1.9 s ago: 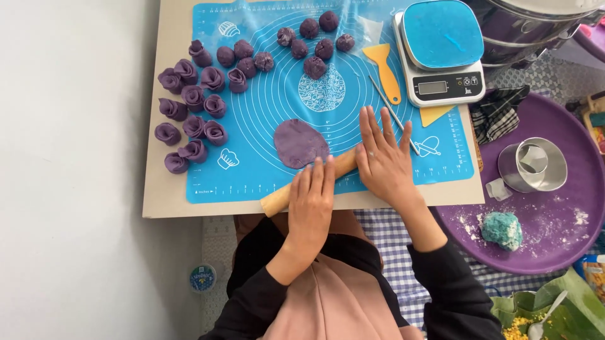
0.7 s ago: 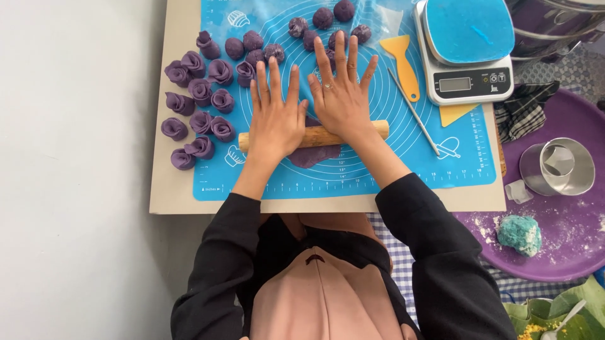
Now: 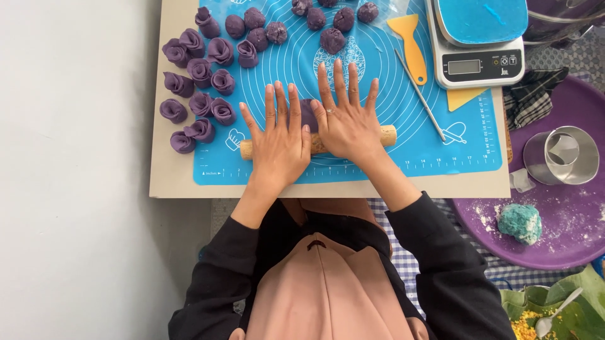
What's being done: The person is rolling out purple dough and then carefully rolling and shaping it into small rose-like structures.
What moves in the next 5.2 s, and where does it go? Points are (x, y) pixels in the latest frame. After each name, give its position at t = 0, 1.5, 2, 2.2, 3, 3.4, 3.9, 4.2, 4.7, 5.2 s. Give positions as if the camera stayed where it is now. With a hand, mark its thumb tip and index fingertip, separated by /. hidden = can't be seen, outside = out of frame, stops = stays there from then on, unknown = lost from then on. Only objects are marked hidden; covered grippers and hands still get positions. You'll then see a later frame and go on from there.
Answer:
wooden rolling pin: (319, 143) (355, 131) (361, 113) (362, 108) (354, 97) (331, 120) (324, 115) (317, 106) (307, 87) (296, 90)
left hand: (305, 125)/(292, 87) (348, 99)/(352, 61) (365, 62)/(365, 20) (367, 51)/(369, 8) (320, 110)/(328, 78) (302, 150)/(301, 125) (298, 150)/(291, 124) (286, 143)/(286, 116) (267, 120)/(274, 98) (283, 120)/(277, 90)
right hand: (314, 101)/(321, 66) (376, 135)/(374, 108) (382, 100)/(391, 61) (385, 89)/(396, 50) (372, 113)/(378, 93) (353, 120)/(345, 100) (309, 72)/(306, 37) (295, 57)/(293, 22) (271, 22)/outside (329, 40)/(316, 21)

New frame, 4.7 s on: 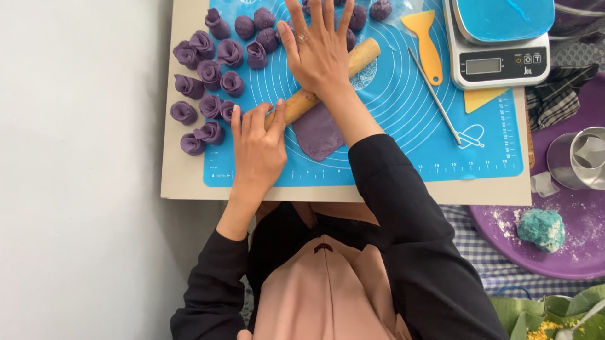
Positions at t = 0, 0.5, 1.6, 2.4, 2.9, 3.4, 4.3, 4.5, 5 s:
wooden rolling pin: (317, 90) (305, 94) (265, 112) stops
flat purple dough sheet: (319, 127) (323, 128) (324, 125) (338, 113) (344, 126) (344, 129) (316, 124) (317, 125) (331, 125)
left hand: (275, 123)/(282, 101) (292, 123)/(286, 94) (311, 131)/(301, 107) (310, 133)/(324, 120) (307, 135)/(307, 124) (322, 127)/(321, 121) (316, 151)/(297, 134) (331, 209)/(340, 199) (328, 157)/(318, 137)
right hand: (281, 24)/outside (338, 43)/(325, 23) (319, 94)/(319, 93) (375, 109)/(368, 110) (374, 130)/(366, 121) (337, 113)/(341, 102) (305, 94)/(288, 64) (334, 102)/(330, 89) (351, 115)/(356, 111)

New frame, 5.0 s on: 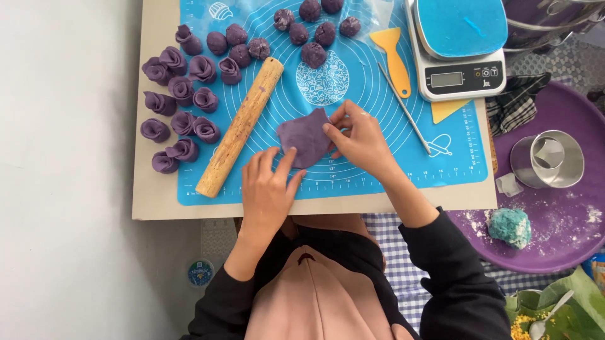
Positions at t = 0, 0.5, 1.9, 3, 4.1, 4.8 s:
flat purple dough sheet: (304, 139) (317, 140) (313, 146) stops
orange plastic scraper with handle: (394, 61) (394, 61) (393, 55) (350, 79) (286, 93) (251, 92)
left hand: (304, 170)/(293, 151) (287, 160)/(294, 155) (317, 177)/(314, 158) (316, 103)/(315, 81) (300, 83)/(313, 88) (264, 76)/(283, 80)
right hand: (324, 129)/(329, 124) (338, 149)/(344, 126) (390, 69)/(402, 55) (330, 89)/(321, 102) (315, 128)/(315, 117) (296, 168)/(283, 129)

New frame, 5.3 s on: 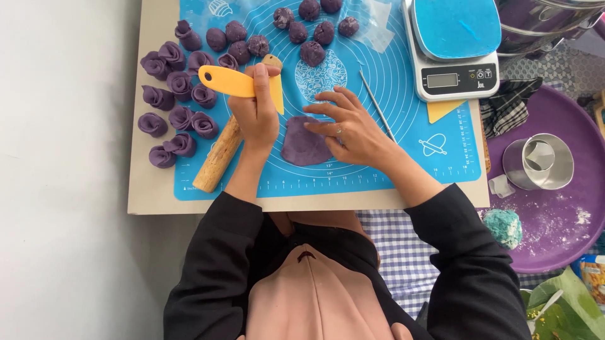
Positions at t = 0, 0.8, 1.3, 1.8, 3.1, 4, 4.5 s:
orange plastic scraper with handle: (244, 86) (295, 101) (305, 103) (308, 107) (279, 78) (302, 105) (306, 108)
left hand: (256, 70)/(278, 75) (301, 82)/(307, 106) (321, 94)/(313, 114) (323, 106)/(319, 121) (302, 64)/(305, 44) (315, 82)/(316, 109) (321, 87)/(316, 110)
right hand: (329, 133)/(305, 131) (323, 120)/(318, 116) (320, 120)/(325, 120) (329, 123)/(323, 110) (319, 122)/(318, 106) (320, 124)/(324, 123) (321, 123)/(324, 122)

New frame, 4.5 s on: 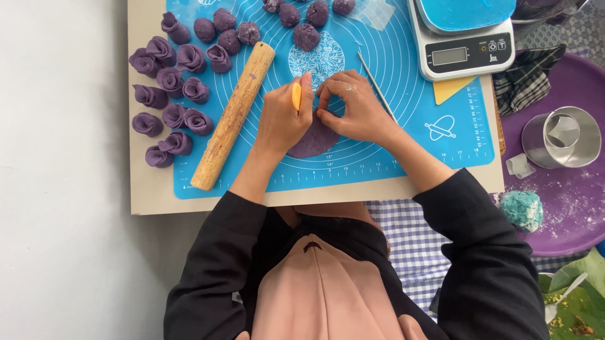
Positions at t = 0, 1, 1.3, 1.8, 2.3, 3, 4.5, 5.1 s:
orange plastic scraper with handle: (298, 99) (307, 98) (307, 99) (297, 99) (281, 137) (306, 143) (255, 101) (278, 111)
left hand: (312, 76)/(309, 101) (326, 77)/(321, 64) (323, 76)/(318, 53) (320, 75)/(315, 59) (294, 120)/(304, 133) (316, 133)/(310, 146) (203, 63)/(268, 113) (261, 76)/(291, 126)
right hand: (316, 114)/(320, 112) (313, 120)/(320, 107) (320, 121)/(319, 113) (326, 126)/(317, 102) (330, 121)/(309, 108) (330, 121)/(308, 102) (330, 123)/(310, 98) (330, 123)/(311, 98)

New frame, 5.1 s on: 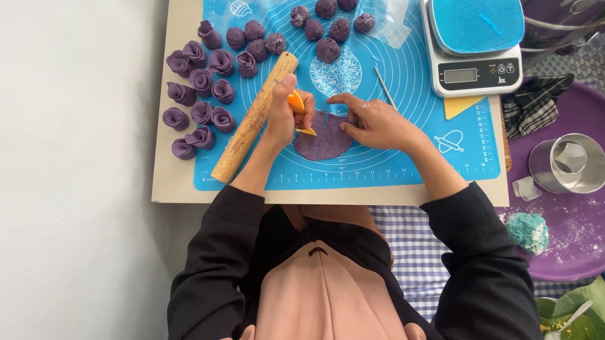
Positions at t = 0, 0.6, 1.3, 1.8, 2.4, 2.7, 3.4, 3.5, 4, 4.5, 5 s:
orange plastic scraper with handle: (300, 110) (303, 113) (292, 120) (314, 90) (349, 96) (351, 105) (349, 113) (350, 115) (347, 123) (366, 124) (390, 115)
left hand: (288, 77)/(310, 126) (296, 82)/(310, 129) (312, 101)/(300, 132) (291, 50)/(330, 96) (310, 50)/(342, 53) (293, 48)/(323, 49) (294, 49)/(324, 51) (298, 50)/(326, 53) (334, 80)/(333, 51) (334, 80)/(332, 50) (326, 74)/(311, 94)
right hand: (346, 126)/(330, 102) (346, 126)/(329, 102) (345, 124)/(331, 102) (324, 127)/(329, 102) (331, 119)/(332, 118) (336, 126)/(337, 121) (336, 132)/(331, 127) (335, 132)/(334, 127) (335, 131)/(340, 132) (351, 132)/(352, 133) (374, 128)/(378, 126)

